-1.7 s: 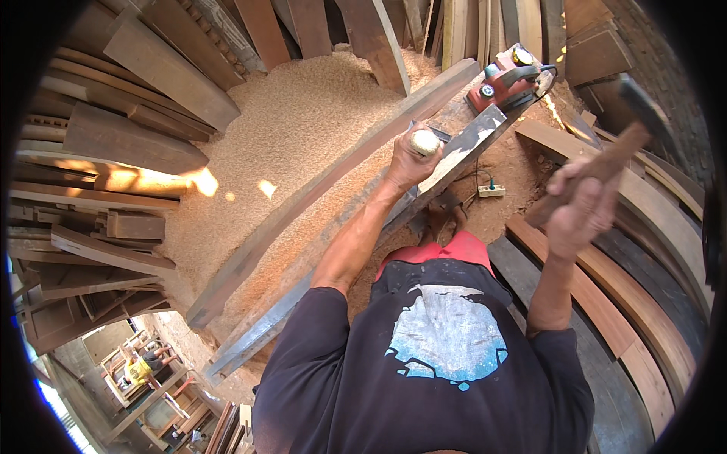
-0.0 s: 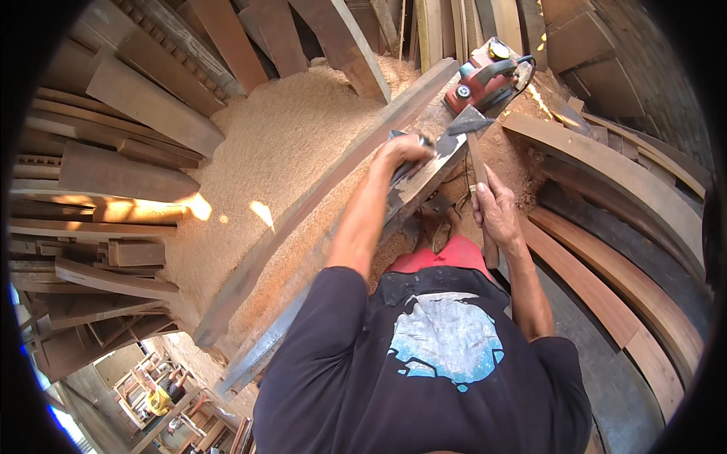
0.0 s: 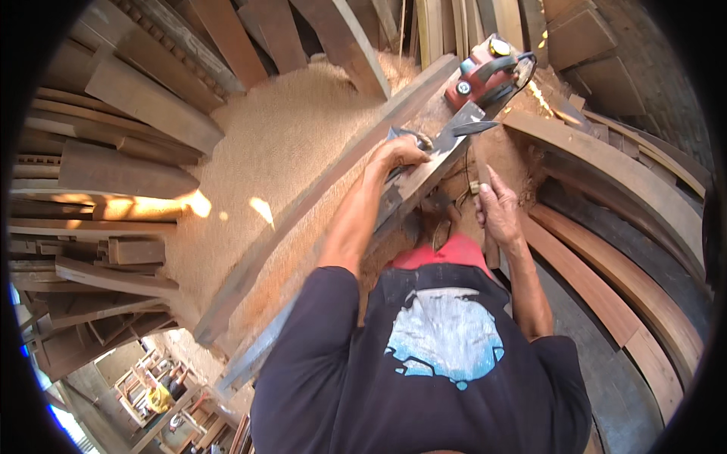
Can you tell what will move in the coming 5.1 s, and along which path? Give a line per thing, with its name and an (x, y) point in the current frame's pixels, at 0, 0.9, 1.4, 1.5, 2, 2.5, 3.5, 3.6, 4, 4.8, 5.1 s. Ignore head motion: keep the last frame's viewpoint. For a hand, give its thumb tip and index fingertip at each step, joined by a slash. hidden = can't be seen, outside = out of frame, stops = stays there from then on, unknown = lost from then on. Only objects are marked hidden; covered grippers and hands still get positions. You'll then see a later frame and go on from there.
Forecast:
wooden-handled hammer: (480, 168) (380, 145) (370, 130) (366, 126) (284, 150) (319, 237) (268, 251) (227, 279) (306, 232) (215, 220) (258, 260)
wooden-handled chisel: (409, 157) (317, 222) (424, 214) (392, 213) (338, 239) (334, 241) (341, 225) (339, 229) (343, 226) (338, 227) (345, 231)
left hand: (426, 158)/(423, 157) (313, 201)/(308, 196) (433, 213)/(416, 202) (405, 207)/(393, 206) (322, 225)/(326, 232) (334, 224)/(334, 229) (336, 210)/(333, 217) (332, 215)/(329, 221) (328, 216)/(328, 222) (326, 212)/(319, 218) (335, 218)/(328, 225)
right hand: (482, 185)/(482, 165) (397, 167)/(383, 139) (398, 147)/(376, 127) (396, 142)/(374, 122) (331, 167)/(290, 136) (337, 223)/(295, 221) (301, 227)/(261, 228) (263, 258)/(222, 256) (317, 213)/(291, 214) (270, 242)/(242, 235) (287, 252)/(265, 241)

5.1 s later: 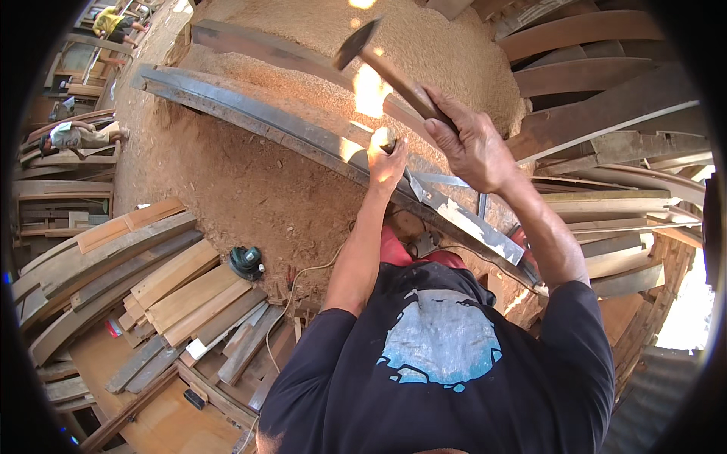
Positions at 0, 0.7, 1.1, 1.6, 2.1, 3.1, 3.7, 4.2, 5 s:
wooden-handled hammer: (403, 86) (468, 191) (475, 202) (475, 199) (476, 200) (477, 199) (532, 266) (553, 313) (534, 277)
wooden-handled chisel: (394, 157) (384, 157) (412, 166) (395, 172) (405, 170) (426, 156) (484, 191) (482, 196) (478, 201)
left hand: (405, 144)/(396, 138) (380, 131)/(377, 131) (427, 134)/(422, 135) (416, 198)/(426, 180) (433, 181)/(436, 167) (454, 164)/(447, 145) (495, 211)/(492, 200) (492, 214)/(492, 205) (485, 218)/(488, 209)
right hand: (429, 123)/(421, 92) (468, 216)/(472, 210) (470, 225)/(481, 223) (469, 220)/(480, 221) (469, 219)/(479, 220) (470, 217)/(479, 219) (506, 278)/(536, 272) (524, 320)/(554, 319) (510, 298)/(539, 287)

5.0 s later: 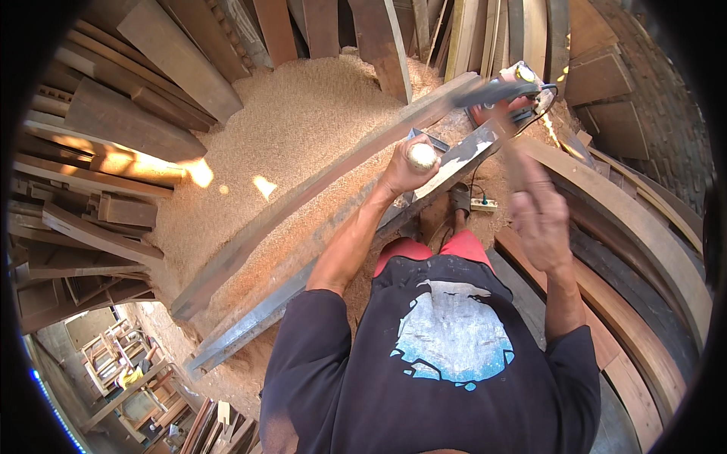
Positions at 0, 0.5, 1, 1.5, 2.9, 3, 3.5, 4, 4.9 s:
wooden-handled hammer: (510, 153) (596, 124) (507, 144) (511, 118) (473, 185) (466, 187) (455, 189) (412, 176) (399, 193)
wooden-handled chisel: (419, 162) (429, 152) (436, 149) (435, 148) (361, 210) (363, 208) (373, 236) (381, 234) (369, 263)
left hand: (440, 162)/(431, 154) (449, 153)/(439, 145) (456, 148)/(446, 140) (454, 145)/(447, 140) (396, 214)/(390, 200) (398, 211)/(392, 200) (395, 226)/(401, 191) (396, 231)/(376, 219) (372, 227)/(353, 227)
right hand: (520, 196)/(525, 151) (565, 158)/(576, 122) (508, 167)/(511, 134) (509, 157)/(504, 128) (482, 213)/(485, 192) (477, 211)/(481, 192) (460, 214)/(467, 220) (443, 189)/(431, 170) (419, 172)/(397, 173)

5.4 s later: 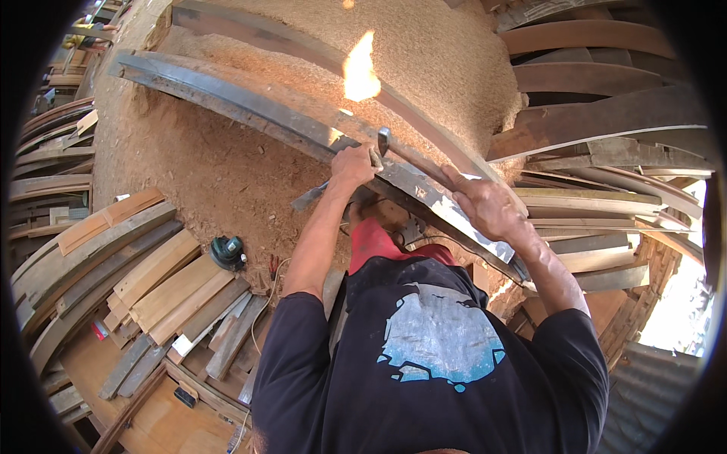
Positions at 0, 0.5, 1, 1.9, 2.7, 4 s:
wooden-handled hammer: (426, 166) (439, 193) (468, 183) (522, 169) (572, 182) (506, 97)
wooden-handled chisel: (338, 182) (340, 181) (352, 199) (380, 154) (417, 148) (409, 131)
left hand: (380, 171)/(369, 152) (380, 167)/(368, 151) (382, 197)/(389, 164) (394, 135)/(388, 141) (434, 144)/(423, 136) (427, 129)/(415, 121)
right hand: (459, 197)/(448, 169) (472, 210)/(458, 187) (485, 222)/(489, 210) (523, 215)/(535, 172) (550, 228)/(571, 177) (521, 151)/(524, 110)

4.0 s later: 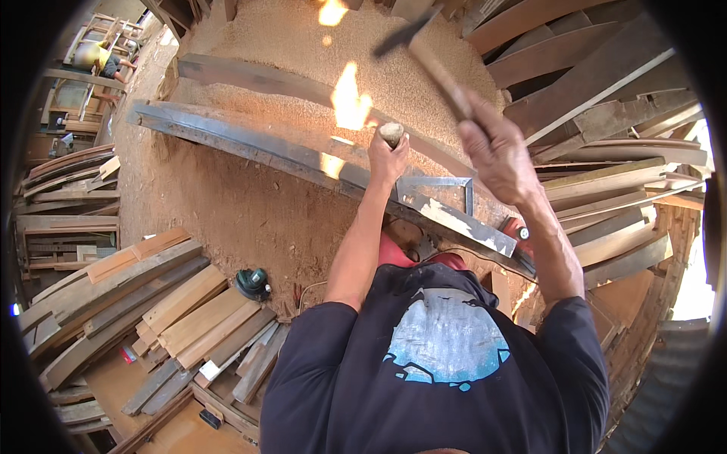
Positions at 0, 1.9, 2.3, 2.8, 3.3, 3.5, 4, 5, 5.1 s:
wooden-handled hammer: (443, 84) (479, 226) (471, 265) (513, 286) (532, 341) (480, 242) (513, 272) (534, 309) (486, 266)
wooden-handled chisel: (392, 142) (405, 173) (446, 170) (470, 201) (463, 192) (461, 203) (467, 210) (471, 221) (469, 223)
left hand: (408, 138)/(397, 133) (413, 197)/(426, 193) (447, 183)/(453, 176) (482, 222)/(478, 211) (470, 213)/(471, 203) (468, 223)/(471, 214) (474, 228)/(475, 222) (477, 241)/(479, 235) (475, 244)/(478, 238)
right hand: (467, 128)/(465, 92) (457, 240)/(464, 232) (445, 270)/(461, 264) (483, 293)/(517, 293) (502, 330)/(540, 337) (471, 276)/(501, 266) (491, 292)/(516, 281) (499, 297)/(521, 293) (477, 287)/(495, 280)

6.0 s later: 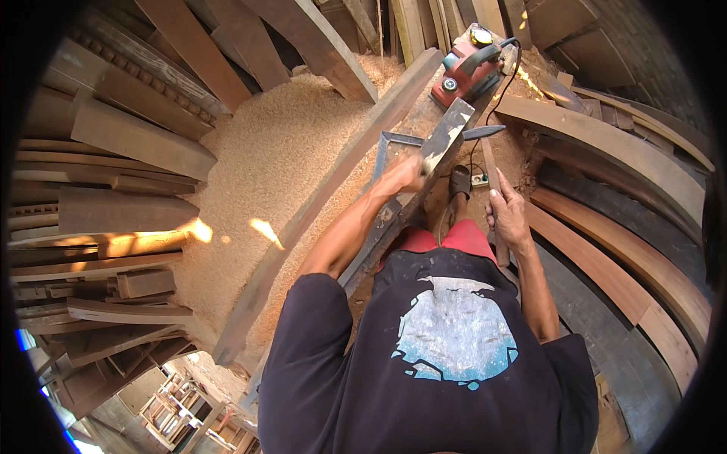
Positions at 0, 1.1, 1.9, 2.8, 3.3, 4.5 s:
wooden-handled hammer: (492, 173) (434, 199) (432, 196) (407, 189) (375, 207) (378, 210)
wooden-handled chisel: (409, 179) (354, 215) (346, 269) (350, 260) (360, 247) (359, 249)
left hand: (424, 176)/(421, 170) (379, 204)/(377, 196) (368, 260)/(364, 224) (374, 245)/(365, 225) stops
right hand: (492, 191)/(495, 167) (447, 222)/(446, 200) (436, 224)/(433, 197) (433, 207)/(430, 189) (403, 186)/(376, 189) (388, 188)/(372, 191)

